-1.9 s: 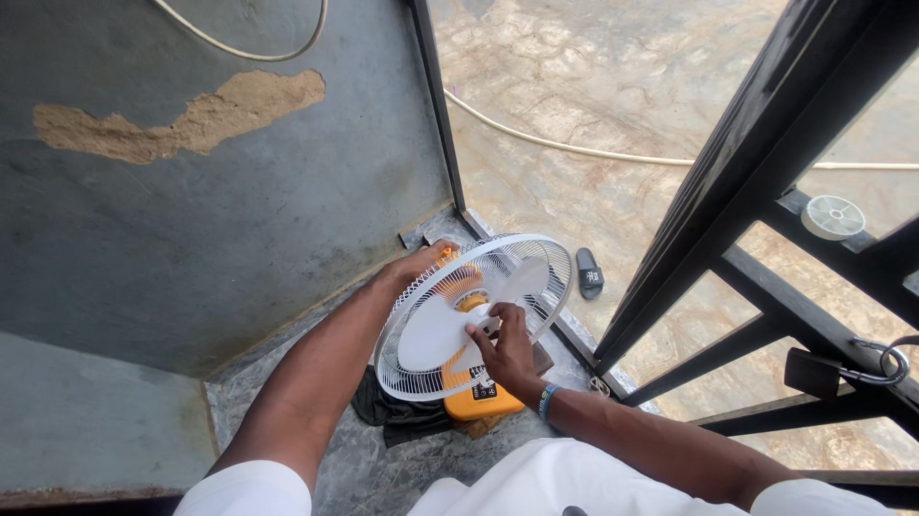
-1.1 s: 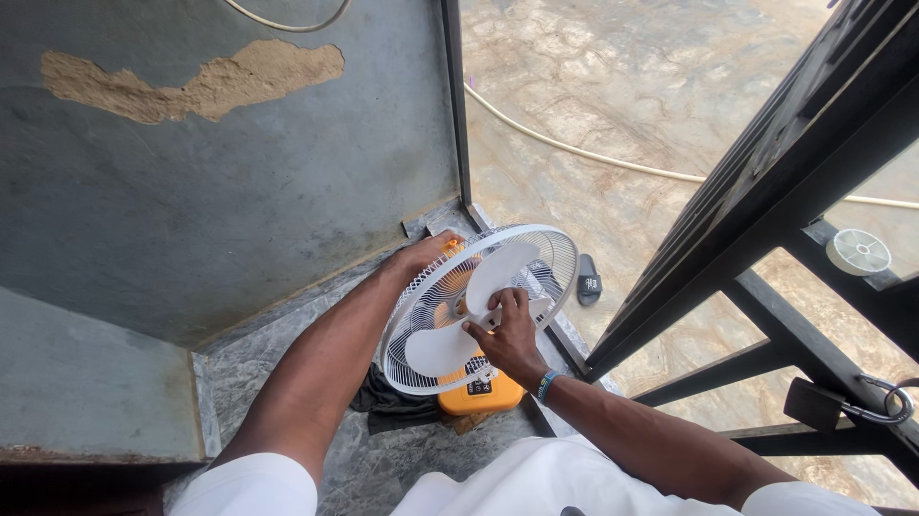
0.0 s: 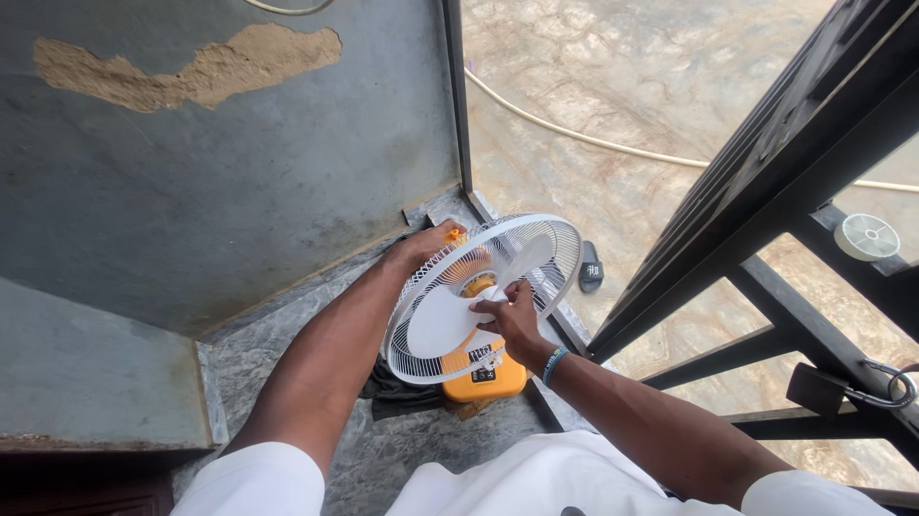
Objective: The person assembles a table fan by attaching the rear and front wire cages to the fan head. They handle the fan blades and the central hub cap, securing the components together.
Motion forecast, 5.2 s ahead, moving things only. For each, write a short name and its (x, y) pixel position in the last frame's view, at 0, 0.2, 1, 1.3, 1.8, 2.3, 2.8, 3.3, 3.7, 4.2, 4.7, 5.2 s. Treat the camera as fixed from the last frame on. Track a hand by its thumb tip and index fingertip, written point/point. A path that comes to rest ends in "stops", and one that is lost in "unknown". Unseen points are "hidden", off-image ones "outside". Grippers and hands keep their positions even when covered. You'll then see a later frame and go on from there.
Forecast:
left hand: (477, 257)/(464, 231) (474, 259)/(461, 233) (473, 252)/(464, 231) (467, 256)/(459, 231) (469, 258)/(457, 232) (462, 249)/(457, 228) (455, 250)/(450, 223) (446, 225)/(432, 200) (480, 269)/(473, 275) (503, 311)/(503, 299) (499, 314)/(499, 295) (496, 319)/(493, 294)
right hand: (475, 305)/(506, 290) (471, 318)/(498, 294) (475, 327)/(479, 301) (475, 328)/(489, 326) (471, 324)/(496, 324) (488, 290)/(502, 299) (487, 306)/(500, 289) (498, 295)/(505, 301) (494, 297)/(495, 301) (515, 314)/(503, 295) (525, 350)/(506, 303) (529, 350)/(504, 298)

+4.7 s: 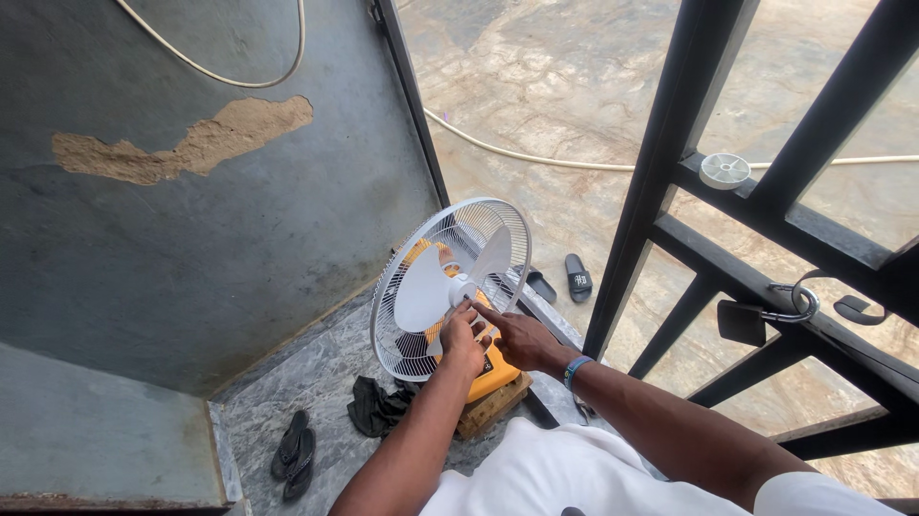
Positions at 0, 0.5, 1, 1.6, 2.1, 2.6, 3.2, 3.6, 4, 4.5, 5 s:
round white hub cap: (724, 171) (724, 171) (724, 171) (724, 171) (717, 184) (692, 157) (540, 223) (505, 239) (497, 246) (491, 293) (486, 304)
left hand: (472, 314)/(472, 298) (470, 318)/(467, 298) (467, 313)/(466, 300) (466, 305)/(466, 308) (466, 305)/(468, 308) (464, 304)/(470, 308) (468, 309)/(469, 313) (467, 312)/(469, 314) (466, 312)/(467, 314) (475, 331)/(473, 310) (485, 335)/(482, 312)
right hand: (497, 343)/(475, 301) (501, 342)/(474, 297) (496, 339)/(491, 305) (685, 237)/(706, 192) (703, 243)/(686, 197) (665, 201)/(677, 173) (534, 235)/(531, 200) (534, 242)/(485, 220) (524, 249)/(479, 229) (497, 301)/(491, 285) (492, 310)/(490, 298)

